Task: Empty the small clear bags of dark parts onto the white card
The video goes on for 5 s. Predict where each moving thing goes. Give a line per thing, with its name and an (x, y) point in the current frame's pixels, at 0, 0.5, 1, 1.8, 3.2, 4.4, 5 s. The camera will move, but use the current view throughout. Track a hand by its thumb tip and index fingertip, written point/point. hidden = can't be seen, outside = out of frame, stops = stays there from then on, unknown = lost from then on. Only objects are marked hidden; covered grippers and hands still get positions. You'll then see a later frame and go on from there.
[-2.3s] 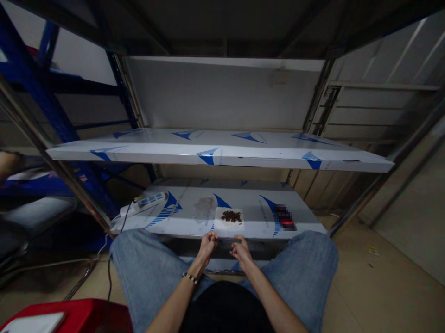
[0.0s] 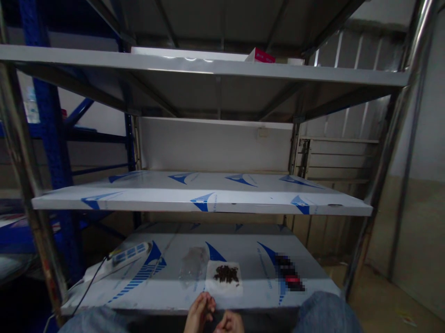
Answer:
small clear zip bag: hidden hidden (198, 261) (199, 247) (218, 315) (222, 321) (223, 328)
left hand: (210, 294)/(211, 302) (215, 303)/(213, 305) (195, 266)/(195, 260) (195, 247)/(198, 247) (217, 297)/(219, 293) (223, 311)/(228, 312) (223, 325)/(226, 324)
right hand: (212, 327)/(221, 326) (216, 325)/(218, 331) outside (228, 314)/(235, 323) (226, 304)/(229, 294) (226, 315)/(220, 310) (228, 319)/(221, 323)

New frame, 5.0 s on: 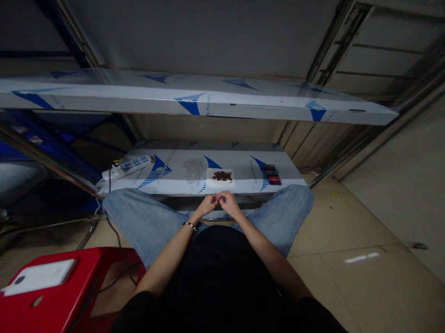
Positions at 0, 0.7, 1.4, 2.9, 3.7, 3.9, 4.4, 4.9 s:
right hand: (221, 199)/(216, 201) (221, 210)/(215, 212) (234, 184)/(230, 181) (216, 195)/(214, 196) (233, 177)/(232, 175) (232, 178)/(231, 178) (232, 179)/(231, 179) (219, 193)/(219, 193)

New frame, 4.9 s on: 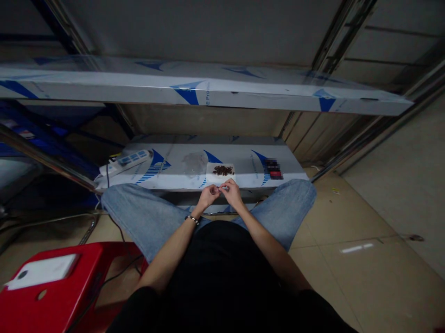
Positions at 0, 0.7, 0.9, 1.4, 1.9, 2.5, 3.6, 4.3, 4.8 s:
right hand: (220, 188)/(219, 188) (237, 172)/(236, 171) (236, 173)/(235, 170) (235, 175)/(233, 172) (232, 173)/(231, 173) (218, 191)/(217, 191) (227, 177)/(225, 175) stops

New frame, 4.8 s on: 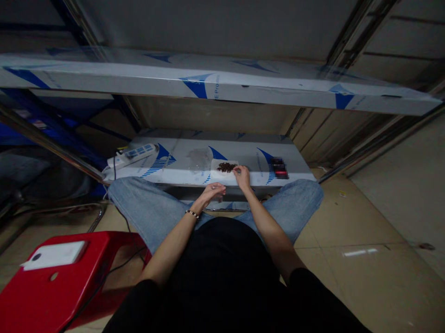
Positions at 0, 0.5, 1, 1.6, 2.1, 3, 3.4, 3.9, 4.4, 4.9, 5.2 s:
small clear zip bag: (219, 195) (222, 193) (221, 195) (216, 194) (222, 194) (221, 197) (228, 189) (223, 186) stops
left hand: (226, 188)/(224, 189) (226, 195)/(225, 193) (227, 193)/(225, 192) (220, 181)/(222, 183) (228, 190)/(226, 190) (227, 192)/(226, 190) (230, 193)/(231, 193) (220, 179)/(221, 183) (222, 181)/(221, 184) stops
right hand: (233, 170)/(232, 170) (221, 186)/(220, 186) (233, 171)/(231, 171) (232, 171)/(231, 171) (227, 181)/(227, 183) (222, 184)/(222, 187) (231, 177)/(231, 176) (228, 179)/(228, 182) (228, 180)/(229, 183) (224, 182)/(224, 184) (224, 182)/(225, 186)

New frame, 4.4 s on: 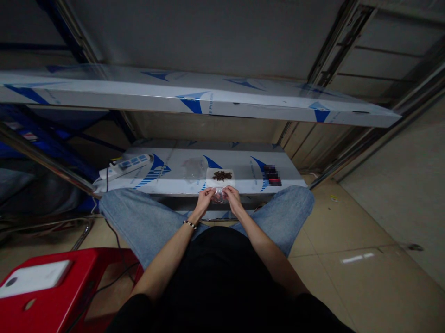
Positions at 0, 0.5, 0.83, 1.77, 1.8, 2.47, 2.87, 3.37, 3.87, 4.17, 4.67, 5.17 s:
small clear zip bag: (220, 195) (218, 197) (219, 198) (220, 199) (220, 199) (219, 197) (221, 197) (221, 197) (246, 184) (240, 183) (243, 181) (243, 181)
left hand: (217, 190)/(217, 193) (218, 191)/(217, 193) (218, 192)/(218, 195) (218, 192)/(218, 195) (218, 192)/(218, 195) (218, 190)/(217, 195) (221, 192)/(217, 201) (213, 186)/(215, 190) (206, 185)/(209, 188) (206, 187)/(207, 186) (194, 187)/(194, 177) (197, 184)/(199, 176)
right hand: (224, 189)/(224, 192) (219, 191)/(220, 193) (219, 191)/(220, 195) (221, 191)/(222, 193) (220, 191)/(222, 193) (220, 190)/(225, 193) (223, 191)/(228, 193) (221, 193)/(223, 193) (244, 180)/(251, 176) (237, 187)/(237, 182) (232, 188)/(230, 187) (231, 190)/(229, 190)

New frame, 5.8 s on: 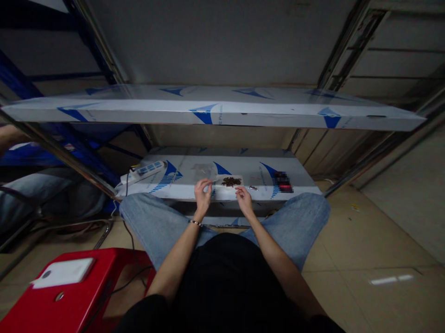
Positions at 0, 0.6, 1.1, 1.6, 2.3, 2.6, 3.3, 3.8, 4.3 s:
small clear zip bag: (211, 184) (223, 193) (227, 201) (224, 204) (226, 202) (226, 201) (226, 206) (226, 206) (229, 202)
left hand: (211, 185)/(213, 182) (224, 197)/(223, 186) (229, 202)/(232, 196) (227, 205)/(230, 205) (226, 210)/(232, 206) (223, 203)/(226, 200) (227, 207)/(227, 204) stops
right hand: (237, 195)/(235, 190) (229, 197)/(229, 197) (228, 199)/(227, 200) (226, 203)/(223, 203) (230, 212)/(223, 214) (234, 204)/(224, 201) (235, 187)/(234, 188) (233, 186)/(233, 187) (230, 198)/(229, 198)

